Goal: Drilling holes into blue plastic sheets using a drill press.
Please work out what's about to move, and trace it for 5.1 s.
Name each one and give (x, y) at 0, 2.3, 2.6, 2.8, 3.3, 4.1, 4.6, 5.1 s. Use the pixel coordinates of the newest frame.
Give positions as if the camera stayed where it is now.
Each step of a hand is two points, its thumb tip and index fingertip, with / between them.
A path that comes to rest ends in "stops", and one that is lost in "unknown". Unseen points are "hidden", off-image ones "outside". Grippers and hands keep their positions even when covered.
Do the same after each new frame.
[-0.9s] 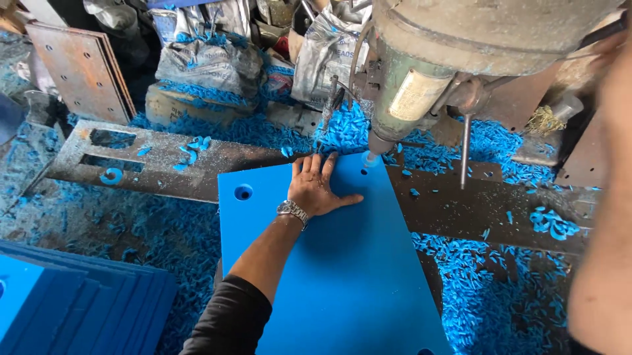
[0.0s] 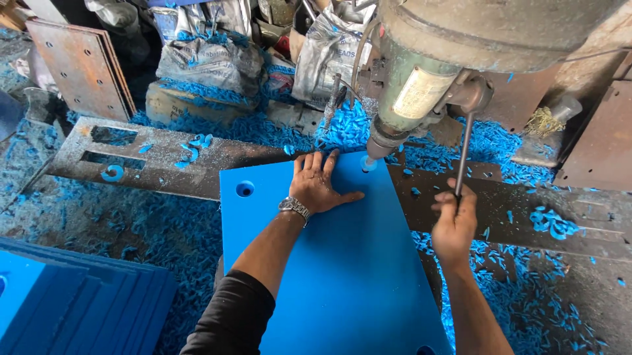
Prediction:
drill press feed handle: (464, 150) hidden (517, 80) (519, 83) (514, 79) (516, 80) (523, 80) (524, 82)

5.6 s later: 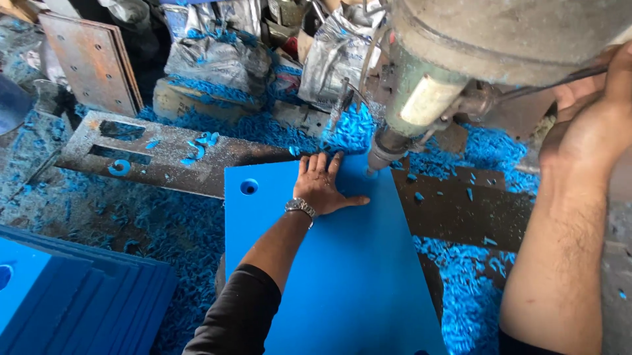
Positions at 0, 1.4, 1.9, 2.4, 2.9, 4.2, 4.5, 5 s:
drill press feed handle: (538, 86) (533, 94) (532, 98) (532, 102) (530, 107) (521, 111) stops
right hand: outside/(602, 62) (623, 76)/(589, 86) (626, 82)/(589, 93) (623, 93)/(588, 108) (620, 104)/(587, 115) (610, 121)/(579, 130) (609, 128)/(577, 133) (606, 131)/(572, 138)

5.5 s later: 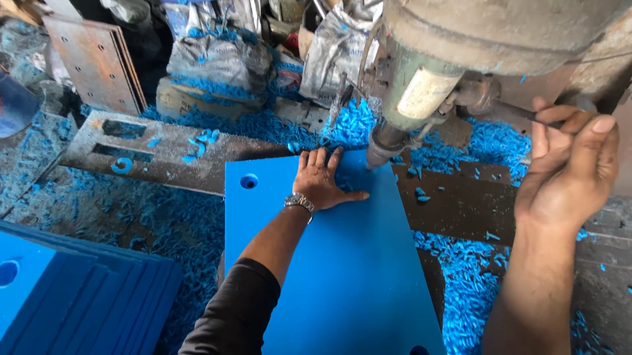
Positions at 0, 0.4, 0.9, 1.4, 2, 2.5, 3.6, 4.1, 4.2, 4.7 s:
drill press feed handle: (520, 112) (515, 114) (510, 114) (505, 117) (506, 119) (507, 119) (476, 146) stops
left hand: (364, 197)/(338, 148) (365, 197)/(337, 148) (364, 193)/(338, 143) (363, 197)/(336, 147) (363, 198)/(336, 148) (363, 196)/(336, 146) (366, 199)/(339, 148) (436, 228)/(407, 191) (473, 247)/(474, 233) (391, 56)/(372, 36)
right hand: (606, 127)/(574, 132) (598, 142)/(568, 144) (591, 146)/(566, 149) (574, 158)/(551, 161) (568, 159)/(548, 159) (566, 167)/(547, 163) (489, 165)/(456, 194) (458, 261)/(443, 281) (468, 263)/(449, 274) (404, 318)/(413, 323)

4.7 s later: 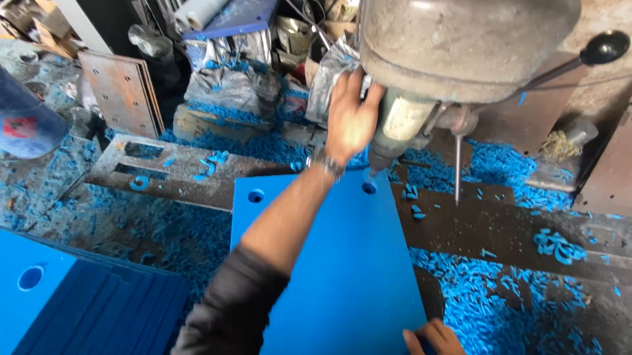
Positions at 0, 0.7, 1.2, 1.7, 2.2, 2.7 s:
left hand: (380, 84)/(364, 66) (333, 146)/(326, 149) (339, 197)/(328, 178) (340, 195)/(330, 177) (339, 195)/(329, 178) (337, 184)/(334, 174)
right hand: (405, 335)/(415, 341) (398, 221)/(398, 225) (399, 185)/(393, 188) (396, 180)/(391, 185) (391, 177)/(389, 186) (433, 309)/(451, 304)

